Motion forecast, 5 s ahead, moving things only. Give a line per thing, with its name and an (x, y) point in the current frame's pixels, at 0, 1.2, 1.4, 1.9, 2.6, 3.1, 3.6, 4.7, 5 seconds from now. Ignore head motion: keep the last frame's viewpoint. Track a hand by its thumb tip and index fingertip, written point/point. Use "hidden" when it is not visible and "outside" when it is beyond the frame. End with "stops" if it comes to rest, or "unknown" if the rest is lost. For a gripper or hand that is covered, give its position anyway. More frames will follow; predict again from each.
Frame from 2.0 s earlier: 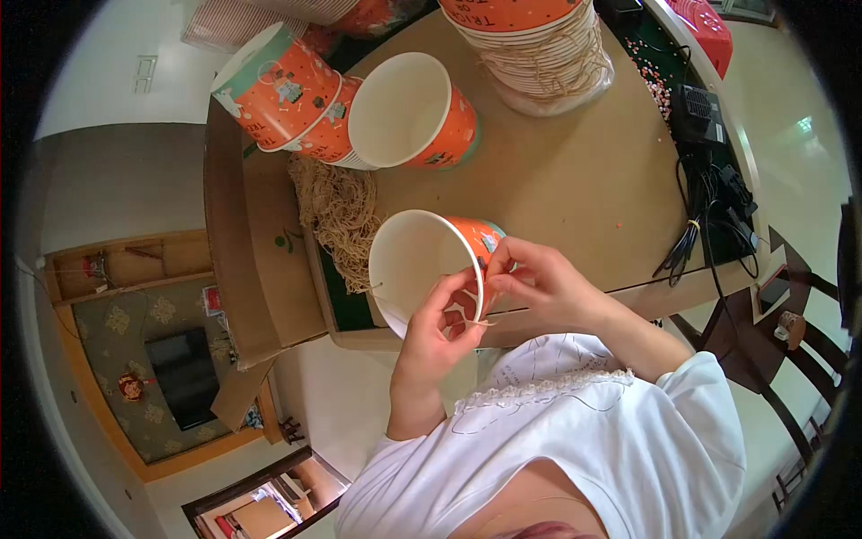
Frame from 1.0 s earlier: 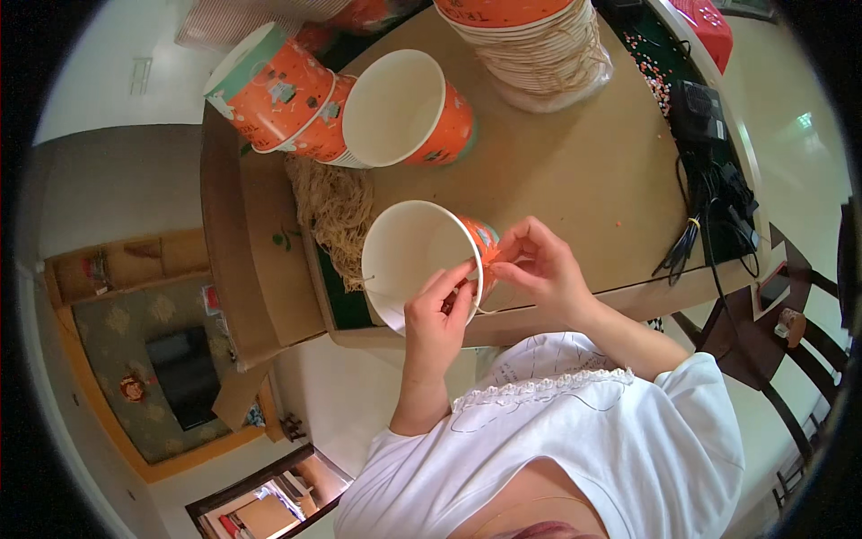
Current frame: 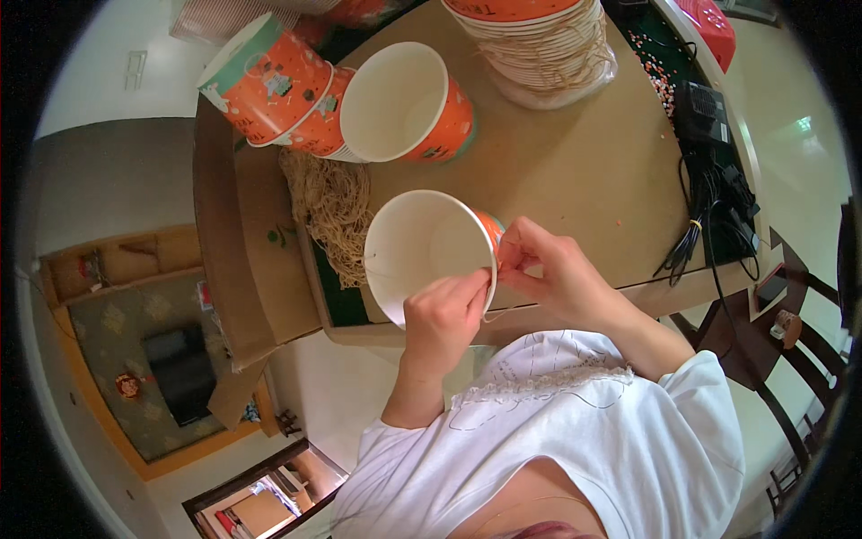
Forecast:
orange Halloween paper bucket: (434, 253) (427, 244) (421, 247) (427, 249) (427, 250) (417, 273) stops
piece of tan twine: (490, 314) (477, 255) (491, 267) (491, 269) (485, 261) (480, 256) (474, 266) (468, 267) (464, 275)
left hand: (481, 282)/(484, 275) (469, 276)/(468, 260) (483, 275)/(464, 230) (482, 292)/(468, 282) (490, 278)/(486, 274) (464, 250)/(479, 255) (465, 274)/(470, 265) (459, 279)/(460, 264) (448, 284)/(449, 279)
right hand: (505, 276)/(510, 257) (491, 253)/(493, 249) (491, 252)/(491, 247) (495, 245)/(495, 244) (495, 250)/(489, 242) (488, 264)/(471, 241) (489, 267)/(479, 255) (485, 269)/(479, 265) (486, 269)/(479, 268)

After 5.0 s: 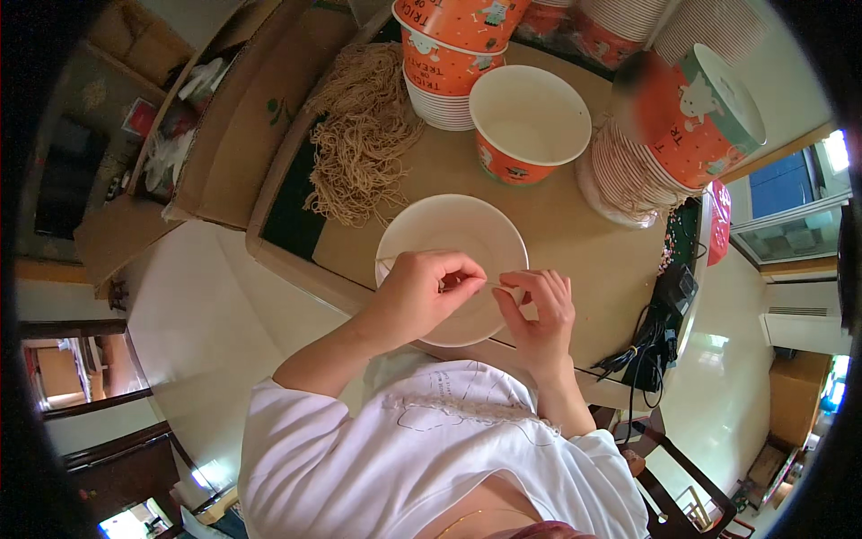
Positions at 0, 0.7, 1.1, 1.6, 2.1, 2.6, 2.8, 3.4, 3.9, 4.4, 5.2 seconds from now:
orange Halloween paper bucket: (451, 251) (448, 252) (447, 249) (445, 254) (482, 290) (469, 282) (463, 282) (471, 302) (487, 296) (501, 323) (491, 313)
piece of tan twine: (493, 284) (490, 284) (493, 280) (499, 278) (495, 306) (474, 250) (444, 231) (526, 250) (518, 243) (445, 277) (422, 266)
left hand: (481, 283)/(479, 279) (477, 287)/(475, 284) (479, 281)/(477, 276) (482, 296)/(473, 289) (437, 345)/(423, 337) (418, 241)/(414, 233) (413, 225)/(411, 220) (432, 245)/(412, 248) (455, 269)/(454, 228) (454, 252)/(465, 249) (455, 234)/(468, 236)
right hand: (506, 291)/(509, 287) (503, 292)/(508, 291) (505, 291)/(510, 289) (514, 295)/(519, 291) (557, 280)/(562, 280) (544, 270)/(549, 268) (543, 261)/(547, 261) (539, 258)/(537, 279) (544, 241)/(543, 244) (552, 266)/(553, 262) (573, 268)/(572, 266)

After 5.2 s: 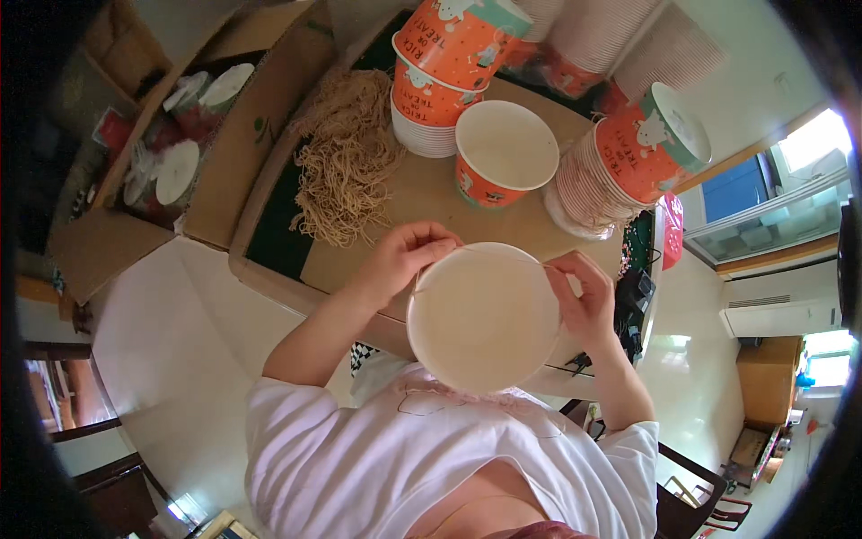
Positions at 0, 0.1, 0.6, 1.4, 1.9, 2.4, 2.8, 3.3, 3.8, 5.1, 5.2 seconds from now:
orange Halloween paper bucket: (483, 317) (478, 328) (475, 332) (479, 342) (480, 354) (500, 313) (530, 271) (633, 165) (721, 62) (641, 141) (640, 140)
piece of tan twine: (420, 279) (416, 282) (419, 297) (417, 322) hidden hidden hidden (623, 192) (725, 104) hidden hidden
left hand: (450, 250)/(460, 252) (448, 257)/(458, 259) (435, 273)/(444, 300) (452, 283)/(469, 282) (451, 288)/(461, 298) (445, 277)/(457, 296) (496, 298)/(484, 232) (550, 251)/(566, 156) (668, 94)/(713, 73) (426, 285)/(430, 277) (429, 285)/(432, 276)
right hand: (550, 274)/(549, 273) (543, 283)/(541, 284) (524, 291)/(517, 302) (533, 299)/(528, 303) (508, 295)/(489, 293) (574, 304)/(557, 286) (588, 271)/(591, 263) (716, 255)/(695, 211) (721, 107)/(729, 90) (685, 117)/(676, 103) (674, 124)/(668, 108)

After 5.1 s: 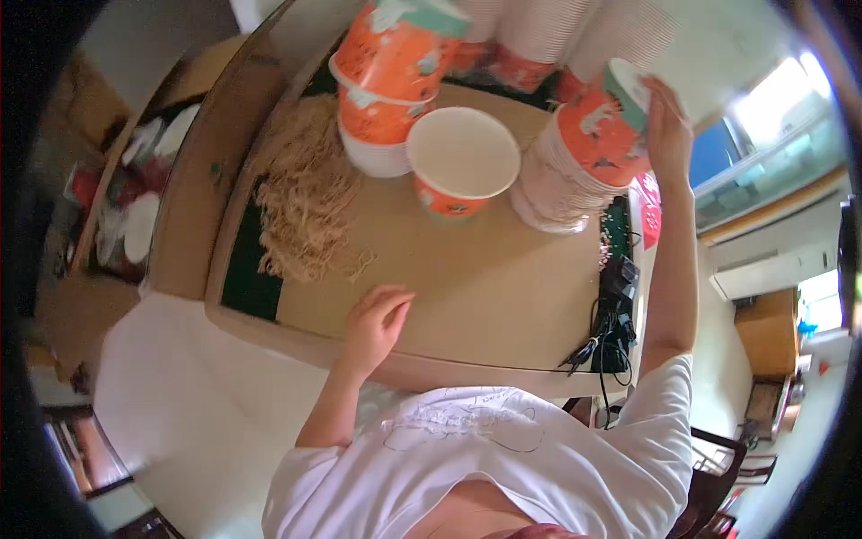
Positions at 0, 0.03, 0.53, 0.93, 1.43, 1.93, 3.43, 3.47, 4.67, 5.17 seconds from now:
orange Halloween paper bucket: (462, 159) (462, 159) (466, 204) (469, 222) stops
piece of tan twine: hidden hidden (352, 265) (352, 265) (357, 264) (367, 304) (525, 318) (521, 317) (464, 354) (460, 347)
left hand: (402, 309)/(404, 300) (404, 309)/(406, 299) (353, 296)/(352, 290) (332, 246)/(329, 243) (334, 251)/(332, 244) (350, 239)/(350, 236) (474, 348)/(472, 337) (478, 351)/(477, 341) (463, 334)/(463, 307) (443, 334)/(444, 329)
right hand: (647, 93)/(636, 78) (636, 101)/(628, 85) (489, 262)/(476, 248) (513, 313)/(508, 299) (496, 341)/(490, 333) (466, 338)/(462, 320) (489, 351)/(485, 343) (490, 351)/(485, 342) (451, 327)/(445, 318) (452, 317)/(441, 315)

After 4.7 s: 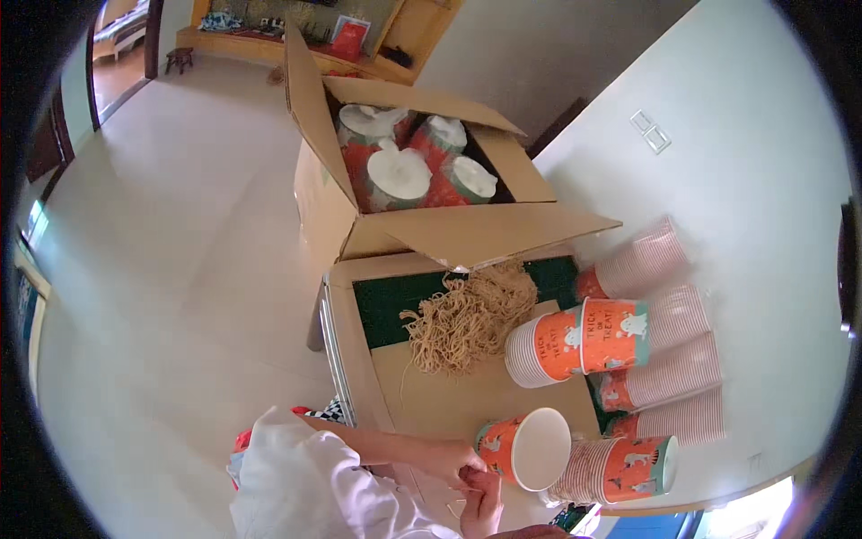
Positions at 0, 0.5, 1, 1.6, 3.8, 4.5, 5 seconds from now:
orange Halloween paper bucket: (527, 449) (527, 449) (527, 449) (527, 449) (527, 449) (527, 449) (484, 453)
piece of tan twine: (455, 504) (463, 499) (494, 476) (492, 485) (516, 509) stops
left hand: (467, 494)/(481, 481) (461, 483)/(459, 481) (469, 467)/(477, 460) (489, 491)/(491, 487) outside (421, 513)/(438, 508) (492, 504)/(476, 503)
right hand: (472, 484)/(470, 477) (479, 481)/(477, 474) (552, 485)/(528, 447) (483, 491)/(507, 473) (523, 514)/(525, 514) (503, 512)/(507, 512) (484, 513)/(496, 514)

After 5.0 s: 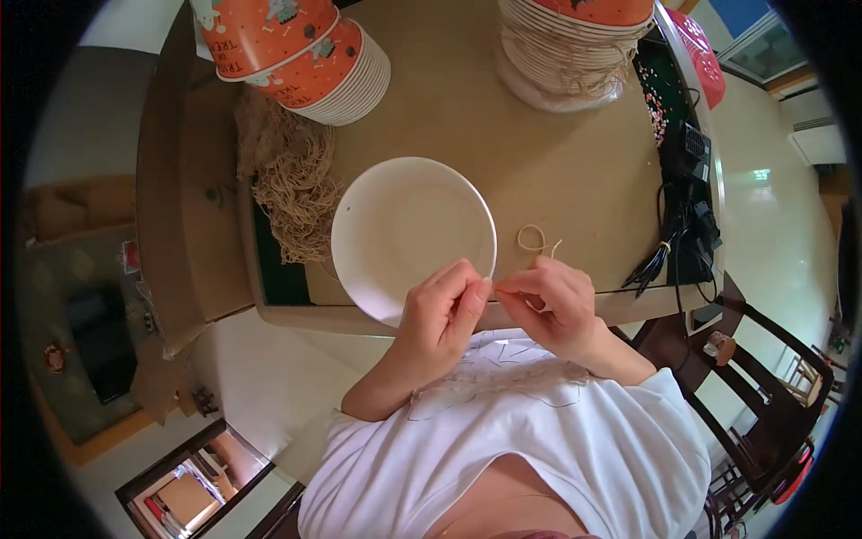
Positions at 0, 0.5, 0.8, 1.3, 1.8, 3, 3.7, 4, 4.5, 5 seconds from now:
orange Halloween paper bucket: (414, 241) (408, 243) (410, 245) (387, 230) (387, 230) (425, 221) (412, 221) (414, 207) (417, 196) (411, 210)
piece of tan twine: (535, 243) (544, 244) (545, 244) (552, 241) (549, 241) (488, 287) (469, 308) (470, 256) (469, 217) (450, 253)
left hand: (484, 285)/(475, 302) (477, 290)/(470, 301) (480, 297)/(476, 295) (421, 275)/(417, 245) (433, 274)/(435, 242) (460, 228)/(467, 230) (474, 237)/(464, 235) (473, 263)/(474, 246) (480, 246)/(471, 241) (454, 214)/(465, 230)
right hand: (501, 295)/(508, 287) (496, 303)/(498, 290) (497, 296)/(497, 289) (467, 254)/(470, 243) (463, 266)/(472, 253) (447, 352)/(420, 345) (480, 233)/(481, 222) (477, 218)/(476, 214) (480, 214)/(475, 208) (477, 235)/(471, 230)

